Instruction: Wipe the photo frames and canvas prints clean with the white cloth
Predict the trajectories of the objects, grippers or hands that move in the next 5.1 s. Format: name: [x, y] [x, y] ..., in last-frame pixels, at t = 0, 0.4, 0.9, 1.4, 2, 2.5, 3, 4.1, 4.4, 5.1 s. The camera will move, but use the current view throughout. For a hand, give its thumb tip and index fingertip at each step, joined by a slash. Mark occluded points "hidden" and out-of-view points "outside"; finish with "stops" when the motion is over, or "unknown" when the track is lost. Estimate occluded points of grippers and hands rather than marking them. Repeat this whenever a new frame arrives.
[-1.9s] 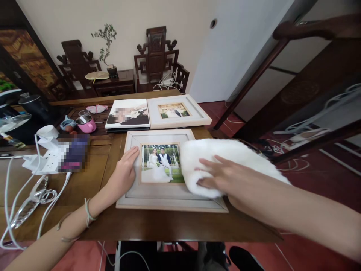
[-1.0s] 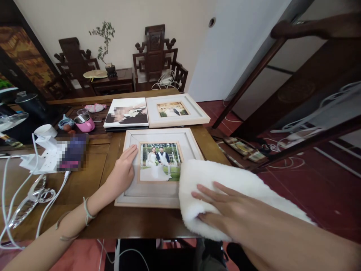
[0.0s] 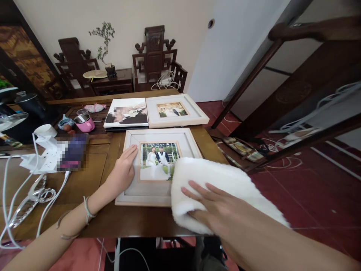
fluffy white cloth: [217, 195] [168, 183] [197, 186] [241, 186] [196, 142] [196, 154] [200, 176] [191, 183] [178, 134] [176, 151]
right hand: [200, 228]/[185, 218] [168, 216]/[149, 207] [189, 217]/[175, 214] [229, 211]/[216, 219] [201, 158]/[177, 156] [207, 173]/[172, 163] [210, 211]/[176, 197] [202, 218]/[167, 204] [180, 151]/[160, 147] [181, 167]/[155, 164]

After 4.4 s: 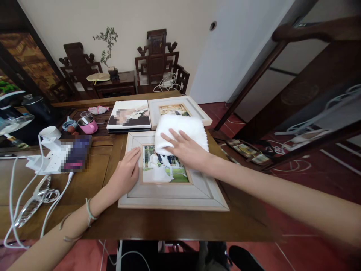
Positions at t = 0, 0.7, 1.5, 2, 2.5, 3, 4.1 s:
fluffy white cloth: [181, 135] [179, 153] [169, 157] [163, 170] [156, 141] [151, 129] [222, 160]
left hand: [138, 163]/[144, 151] [138, 163]/[145, 151] [139, 160]/[143, 148] [139, 161]/[138, 143] [141, 159]/[139, 144] [133, 168]/[146, 154] [134, 167]/[143, 152]
right hand: [183, 153]/[162, 149] [184, 170]/[158, 166] [170, 174]/[148, 170] [153, 200]/[143, 196] [149, 160]/[141, 158] [149, 142]/[136, 140] [226, 179]/[201, 182]

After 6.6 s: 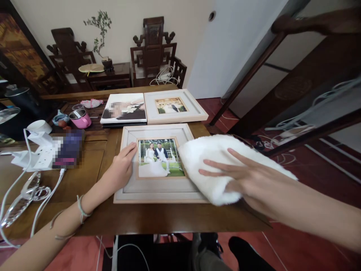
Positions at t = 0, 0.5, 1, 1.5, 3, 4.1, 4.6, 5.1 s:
fluffy white cloth: [226, 167] [220, 155] [178, 182] [191, 182] [142, 120] [209, 143] [204, 140] [231, 181]
right hand: [239, 189]/[224, 202] [234, 179]/[205, 181] [169, 222]/[154, 210] [175, 218]/[165, 213] [140, 134]/[127, 133] [214, 161]/[191, 163] [214, 157]/[189, 157] [245, 170]/[204, 172]

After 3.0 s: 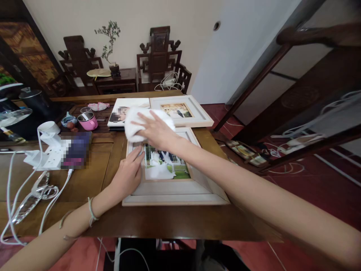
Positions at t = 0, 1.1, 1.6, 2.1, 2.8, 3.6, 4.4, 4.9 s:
fluffy white cloth: [149, 124] [216, 149] [211, 146] [239, 188] [218, 189] [206, 169] [202, 162] [190, 146]
right hand: [148, 138]/[134, 136] [222, 167]/[197, 169] [221, 163]/[196, 162] [253, 177]/[211, 178] [222, 213]/[193, 208] [210, 192]/[185, 189] [212, 183]/[181, 182] [190, 166]/[168, 158]

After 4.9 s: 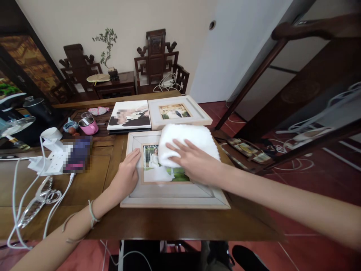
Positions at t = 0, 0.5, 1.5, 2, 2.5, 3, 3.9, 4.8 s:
fluffy white cloth: [188, 146] [196, 186] [185, 186] [170, 149] [175, 178] [162, 155] [162, 162] [175, 176]
left hand: [132, 167]/[143, 152] [134, 167]/[143, 152] [134, 166]/[143, 152] [134, 167]/[143, 152] [135, 166]/[143, 151] [137, 160]/[140, 144] [138, 159]/[137, 145] [132, 167]/[144, 151]
right hand: [189, 166]/[167, 159] [220, 215]/[179, 215] [196, 212]/[160, 208] [174, 167]/[152, 165] [179, 208]/[153, 199] [156, 182]/[142, 177] [161, 187]/[145, 186] [177, 205]/[161, 201]

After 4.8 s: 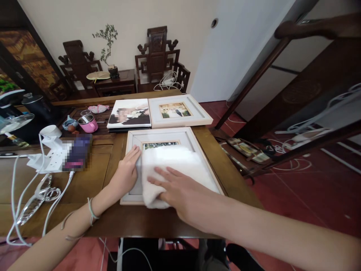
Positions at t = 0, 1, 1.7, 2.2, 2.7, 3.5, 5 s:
fluffy white cloth: [175, 175] [233, 169] [170, 131] [222, 157] [204, 139] [207, 171] [213, 183]
right hand: [177, 203]/[160, 200] [230, 189]/[199, 185] [173, 143]/[157, 145] [220, 179]/[196, 179] [216, 159]/[187, 151] [206, 197]/[178, 182] [214, 210]/[186, 199]

